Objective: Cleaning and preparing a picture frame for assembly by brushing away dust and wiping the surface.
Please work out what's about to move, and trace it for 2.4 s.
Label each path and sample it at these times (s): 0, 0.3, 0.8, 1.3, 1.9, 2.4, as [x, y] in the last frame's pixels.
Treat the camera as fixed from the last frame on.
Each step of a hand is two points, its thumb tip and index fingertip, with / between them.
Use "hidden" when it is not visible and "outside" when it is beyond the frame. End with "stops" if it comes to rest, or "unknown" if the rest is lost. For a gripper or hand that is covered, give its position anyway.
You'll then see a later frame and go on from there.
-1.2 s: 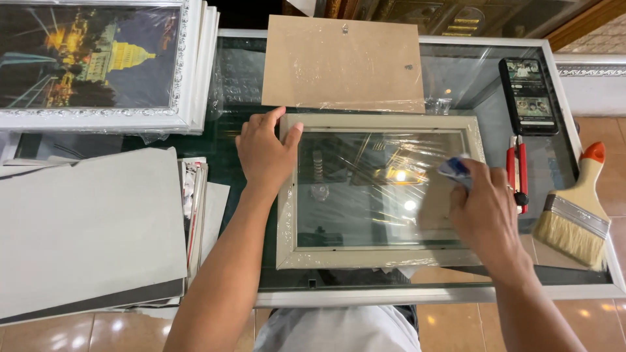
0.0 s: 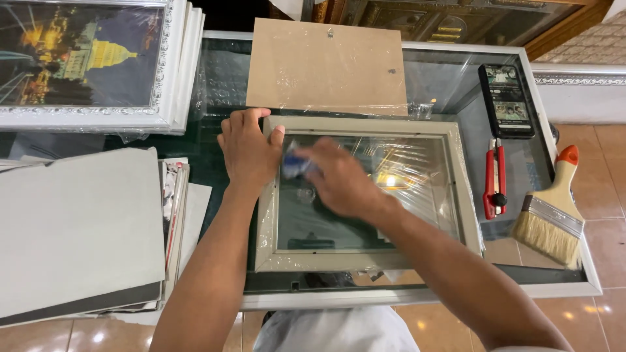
blue and grey wiping cloth: [295, 163] [302, 228] [411, 193] [446, 130] [448, 129] [467, 213]
left hand: [279, 129]/[263, 112] [277, 128]/[263, 110] [425, 183]/[415, 163] [444, 136]/[437, 114] [432, 136]/[436, 124] [457, 217]/[460, 205]
right hand: [310, 176]/[297, 154] [327, 232]/[304, 211] [422, 188]/[418, 151] [453, 125]/[450, 109] [452, 122]/[451, 115] [447, 119]/[451, 110]

